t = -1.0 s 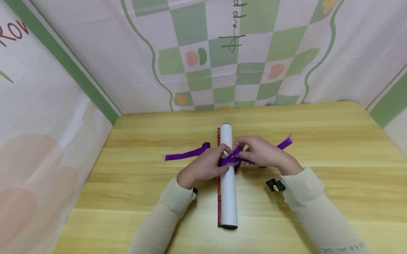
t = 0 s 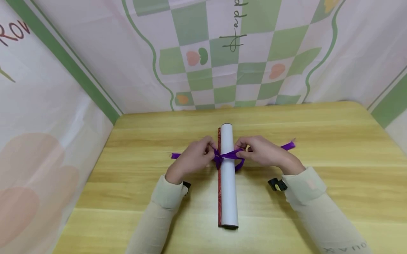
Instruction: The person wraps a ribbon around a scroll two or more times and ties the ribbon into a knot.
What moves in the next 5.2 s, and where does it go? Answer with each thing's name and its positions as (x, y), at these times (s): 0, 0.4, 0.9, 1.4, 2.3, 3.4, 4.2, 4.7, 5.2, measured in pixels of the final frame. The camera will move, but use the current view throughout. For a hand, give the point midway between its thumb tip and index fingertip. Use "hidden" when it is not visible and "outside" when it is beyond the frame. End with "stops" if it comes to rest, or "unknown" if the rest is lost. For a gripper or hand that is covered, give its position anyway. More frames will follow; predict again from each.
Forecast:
purple ribbon: (225, 157) (223, 155) (224, 158) (225, 155) (230, 161) (228, 162) stops
left hand: (223, 150) (223, 138) (218, 136) (184, 123) (231, 161) (227, 170) (222, 176) (221, 173) (230, 171)
right hand: (244, 154) (244, 154) (246, 153) (254, 151) (250, 161) (244, 158) (248, 160) (248, 161) (246, 163)

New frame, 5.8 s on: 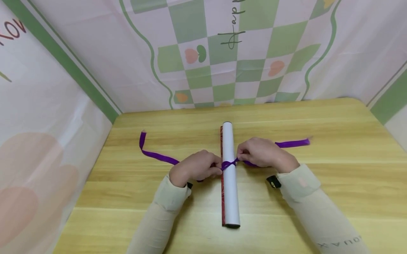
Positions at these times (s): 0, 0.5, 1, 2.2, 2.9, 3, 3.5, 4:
left hand: (227, 174) (228, 175) (227, 173) (236, 167) (243, 150) (243, 147) (240, 139) (239, 138)

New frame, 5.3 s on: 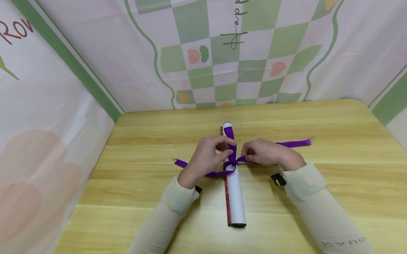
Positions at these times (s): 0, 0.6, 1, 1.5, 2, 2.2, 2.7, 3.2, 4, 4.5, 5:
left hand: (243, 148) (238, 146) (237, 145) (237, 145) (237, 145) (237, 145) (237, 144) (237, 145) (238, 145) (236, 145) (233, 142)
right hand: (253, 158) (254, 156) (268, 157) (267, 153) (278, 140) (270, 139) (246, 142) (264, 134) (246, 134) (253, 145) (239, 177)

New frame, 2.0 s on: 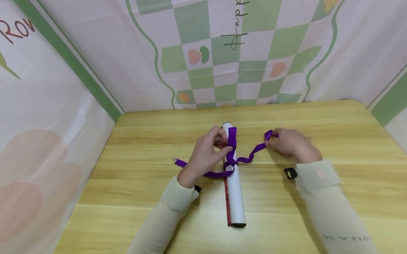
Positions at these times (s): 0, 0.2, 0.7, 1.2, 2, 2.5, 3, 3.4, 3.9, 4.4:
right hand: (278, 141) (270, 139) (246, 142) (264, 134) (246, 135) (253, 146) (239, 177) (218, 175) (207, 187) (247, 203)

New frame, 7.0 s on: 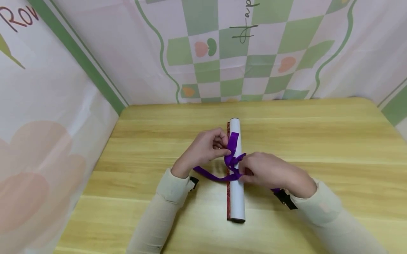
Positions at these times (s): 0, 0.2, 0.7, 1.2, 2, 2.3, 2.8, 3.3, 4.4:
left hand: (236, 150) (236, 150) (236, 150) (237, 150) (237, 151) (237, 150) (236, 150) (235, 149) (227, 156)
right hand: (250, 181) (248, 187) (258, 167) (250, 161) (255, 162) (252, 156) (247, 154) (256, 155) (267, 155)

